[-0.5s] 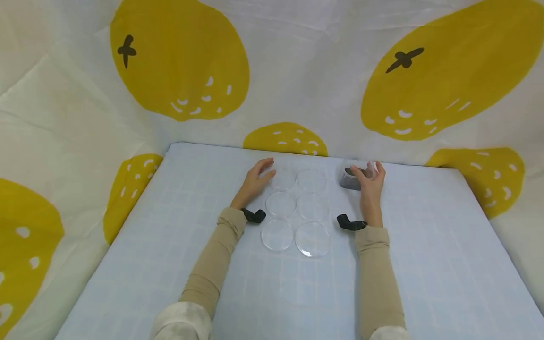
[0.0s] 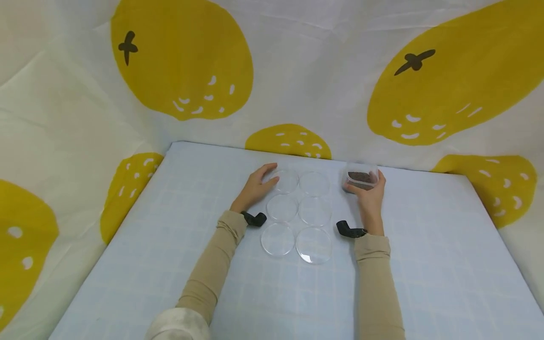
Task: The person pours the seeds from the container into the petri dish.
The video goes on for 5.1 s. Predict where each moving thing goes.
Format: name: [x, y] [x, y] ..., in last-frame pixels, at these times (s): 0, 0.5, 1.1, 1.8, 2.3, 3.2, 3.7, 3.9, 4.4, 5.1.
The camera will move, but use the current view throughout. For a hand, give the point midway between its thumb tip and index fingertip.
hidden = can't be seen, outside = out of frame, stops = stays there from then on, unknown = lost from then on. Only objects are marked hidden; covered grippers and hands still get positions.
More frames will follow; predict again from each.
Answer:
clear plastic container of dark seeds: [360, 177] [360, 177] [362, 174] [356, 158] [335, 148] [313, 158] [312, 159] [311, 160] [309, 161] [307, 162]
right hand: [364, 177] [363, 175] [365, 171] [358, 154] [335, 144] [313, 157] stops

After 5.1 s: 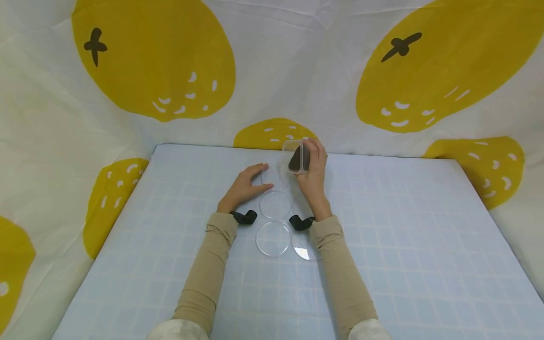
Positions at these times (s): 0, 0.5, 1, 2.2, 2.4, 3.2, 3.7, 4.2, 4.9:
clear plastic container of dark seeds: [297, 158] [295, 159] [294, 160] [292, 161] [292, 161] [292, 161] [292, 161] [292, 162] [284, 163]
right hand: [301, 153] [301, 155] [299, 157] [298, 157] [297, 156] [298, 158] [298, 157] [298, 157] [293, 160]

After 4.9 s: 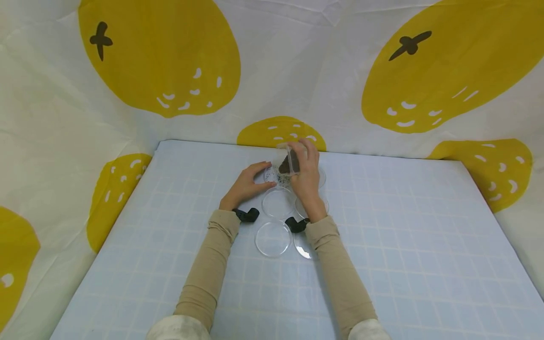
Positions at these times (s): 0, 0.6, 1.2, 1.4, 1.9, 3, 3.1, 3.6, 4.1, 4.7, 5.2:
clear plastic container of dark seeds: [288, 161] [288, 161] [297, 158] [298, 158] [300, 157] [326, 144] [336, 146] [366, 165] [373, 173] stops
right hand: [297, 159] [296, 159] [303, 156] [305, 154] [308, 155] [332, 144] [339, 144] [369, 162] [378, 171] [381, 174] [383, 174]

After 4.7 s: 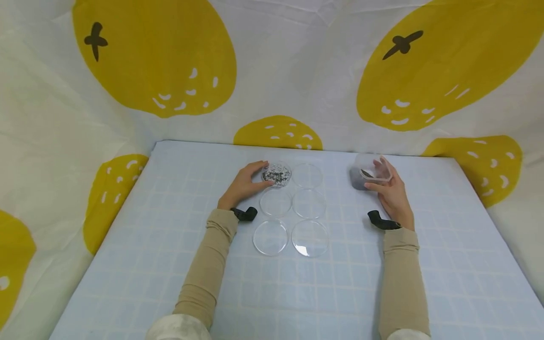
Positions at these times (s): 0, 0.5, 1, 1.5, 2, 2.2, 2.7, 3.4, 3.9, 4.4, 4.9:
right hand: [376, 172] [378, 171] [379, 172] [387, 145] [340, 141] [327, 150] [321, 163] [321, 175] [315, 174] stops

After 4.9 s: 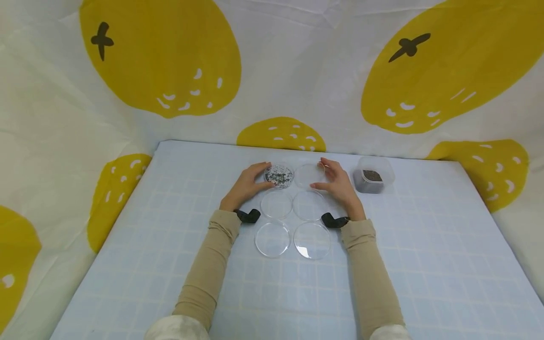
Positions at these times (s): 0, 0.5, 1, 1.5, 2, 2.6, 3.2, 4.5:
clear round petri dish lid: [310, 176] [309, 175] [303, 169] [287, 166] [274, 171] [278, 171] [279, 175] [279, 175]
left hand: [271, 175] [270, 175] [268, 170] [267, 170] [266, 171] [269, 174] [258, 184] [270, 205]
right hand: [317, 173] [311, 170] [299, 165] [283, 163] [269, 172] [274, 166] [333, 147] [382, 179]

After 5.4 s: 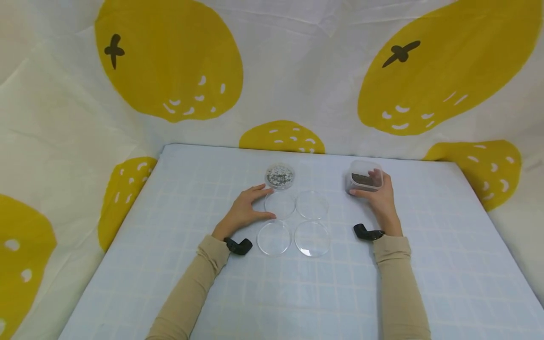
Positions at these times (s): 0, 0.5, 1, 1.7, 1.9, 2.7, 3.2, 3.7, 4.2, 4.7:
clear plastic container of dark seeds: [365, 176] [357, 173] [347, 168] [324, 161] [319, 164] [304, 176] [300, 179] [298, 181] stops
right hand: [366, 180] [358, 176] [347, 170] [325, 162] [320, 165] [306, 173] [305, 175] [301, 177] [297, 177] [296, 178]

